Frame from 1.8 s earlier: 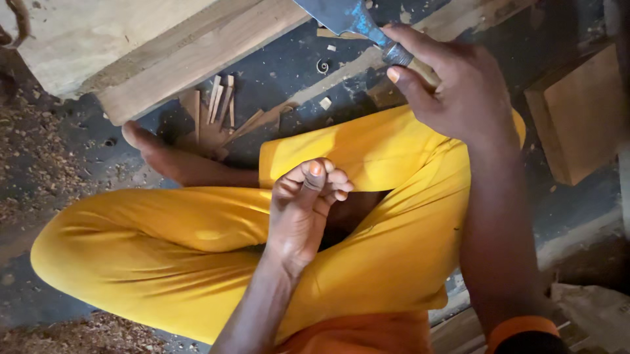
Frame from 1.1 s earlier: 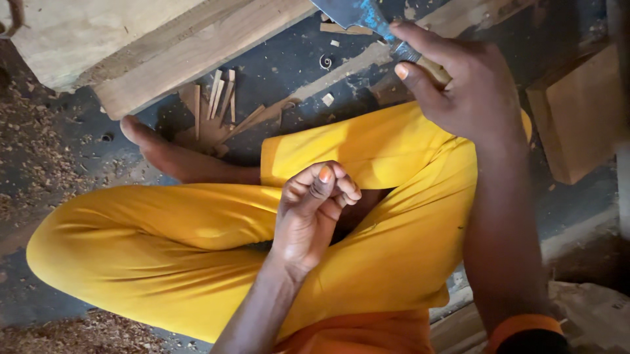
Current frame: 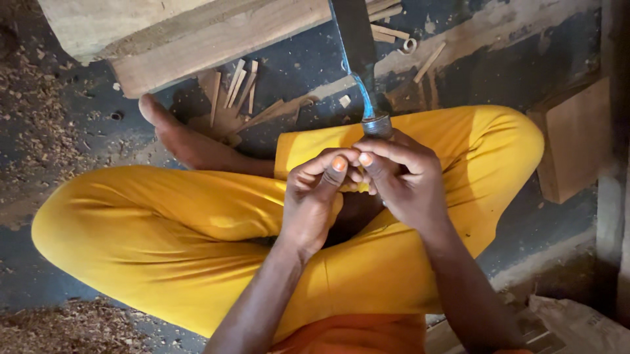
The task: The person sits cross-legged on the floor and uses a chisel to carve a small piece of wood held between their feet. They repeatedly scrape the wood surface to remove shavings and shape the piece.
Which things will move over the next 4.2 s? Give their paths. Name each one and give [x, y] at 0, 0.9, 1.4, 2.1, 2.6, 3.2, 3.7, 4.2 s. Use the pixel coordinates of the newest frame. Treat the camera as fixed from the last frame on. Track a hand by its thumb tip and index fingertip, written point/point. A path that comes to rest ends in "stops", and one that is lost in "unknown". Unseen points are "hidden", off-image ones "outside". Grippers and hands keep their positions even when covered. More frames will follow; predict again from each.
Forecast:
wide chisel with blue neck and wooden handle: [365, 87] [370, 85] [374, 83] [375, 80] [370, 81] [362, 85] [373, 74] [360, 93]
left hand: [342, 163]/[359, 159] [344, 168]/[362, 157] [346, 171]/[366, 156] [351, 171]/[367, 157] [351, 167]/[369, 158] [348, 162]/[362, 161] [355, 168]/[361, 153] [351, 180]/[359, 171]
right hand: [365, 157]/[359, 147] [366, 153]/[360, 143] [369, 150]/[363, 140] [371, 149]/[369, 141] [368, 152]/[371, 145] [367, 152]/[367, 147] [366, 148]/[372, 139] [367, 172]/[375, 149]

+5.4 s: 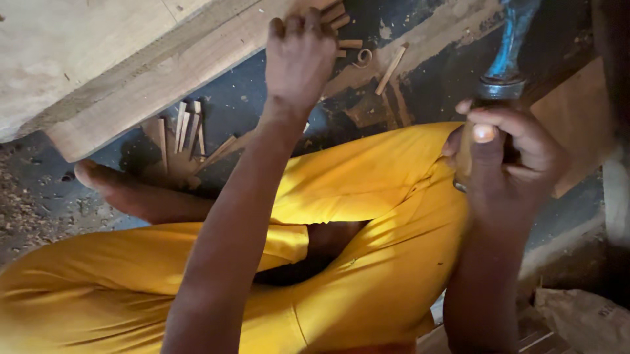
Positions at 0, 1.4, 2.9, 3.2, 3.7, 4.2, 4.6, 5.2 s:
wide chisel with blue neck and wooden handle: [516, 25] [474, 25] [180, 74] [181, 69] [167, 76] [160, 104] [122, 130] [131, 127]
small thin wooden stick: [333, 15] [317, 58] outside hidden hidden hidden hidden hidden
left hand: [317, 43]/[317, 31] [322, 61]/[309, 14] outside [10, 37]/[3, 36] [25, 38]/[25, 33] [51, 39]/[54, 29] [48, 41]/[45, 37] unknown
right hand: [482, 126]/[473, 119] [449, 119]/[441, 113] [225, 135]/[219, 124] [225, 135]/[218, 122] [208, 147]/[192, 112] [206, 170]/[174, 122] [170, 190]/[144, 151] [177, 185]/[152, 146]

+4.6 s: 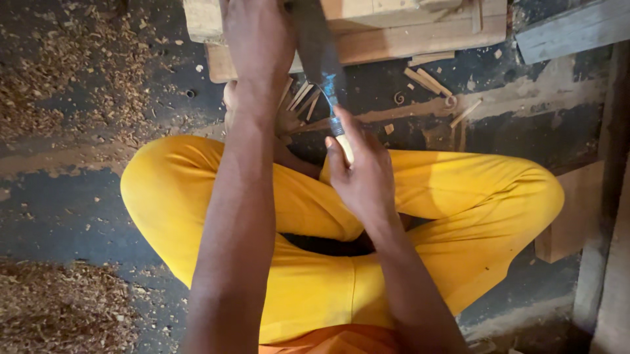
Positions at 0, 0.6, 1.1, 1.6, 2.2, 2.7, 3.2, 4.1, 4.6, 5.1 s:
wide chisel with blue neck and wooden handle: [329, 85] [328, 85] [329, 85] [329, 85] [329, 84] [331, 85] [335, 77] [303, 9] [368, 76] [345, 80]
right hand: [331, 142]/[338, 105] [331, 141]/[336, 104] [331, 141]/[336, 105] [331, 142]/[337, 106] [330, 141]/[335, 107] [333, 137]/[337, 105] [342, 127]/[344, 97] [300, 57]/[306, 26] [365, 125]/[377, 96] [348, 131]/[357, 100]

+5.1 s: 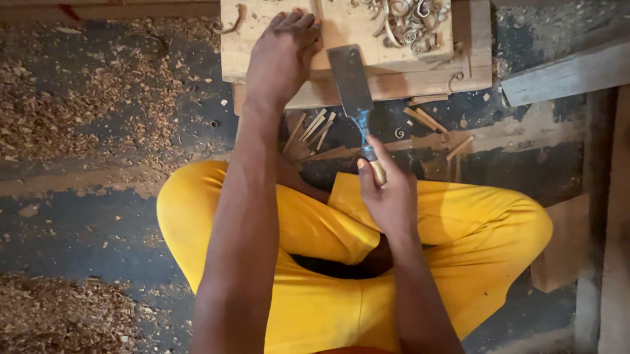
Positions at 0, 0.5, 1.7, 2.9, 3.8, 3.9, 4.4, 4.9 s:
wide chisel with blue neck and wooden handle: [360, 118] [357, 116] [347, 115] [336, 63] [356, 121] [352, 121] [350, 119] [348, 118]
small thin wooden stick: [317, 12] [318, 14] hidden hidden [327, 24] [327, 26] [326, 28] hidden
left hand: [318, 42]/[318, 30] [314, 37]/[318, 27] [306, 40]/[317, 31] [299, 68]/[300, 33] [313, 56]/[326, 34] [314, 57]/[326, 34] [312, 58]/[323, 35] [315, 58]/[323, 30]
right hand: [361, 162]/[370, 135] [358, 161]/[366, 136] [348, 159]/[355, 133] [343, 110]/[350, 78] [356, 165]/[364, 139] [354, 164]/[361, 139] [351, 160]/[357, 136] [349, 158]/[353, 134]

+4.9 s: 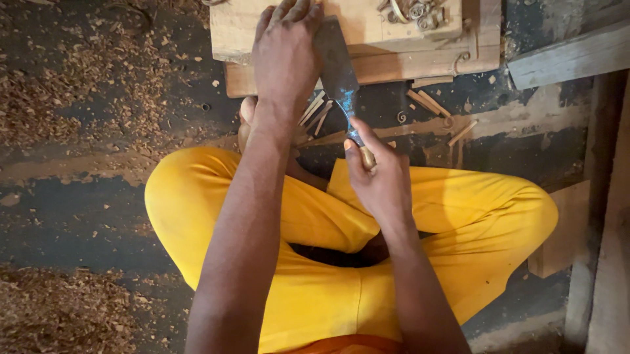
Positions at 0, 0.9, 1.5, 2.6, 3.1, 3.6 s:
wide chisel with blue neck and wooden handle: [346, 100] [328, 46] [364, 100] [348, 99] [344, 97] [326, 71]
right hand: [348, 145]/[352, 118] [334, 87]/[335, 56] [362, 145]/[373, 115] [349, 151]/[357, 118] [341, 145]/[349, 110] [320, 92]/[327, 58]

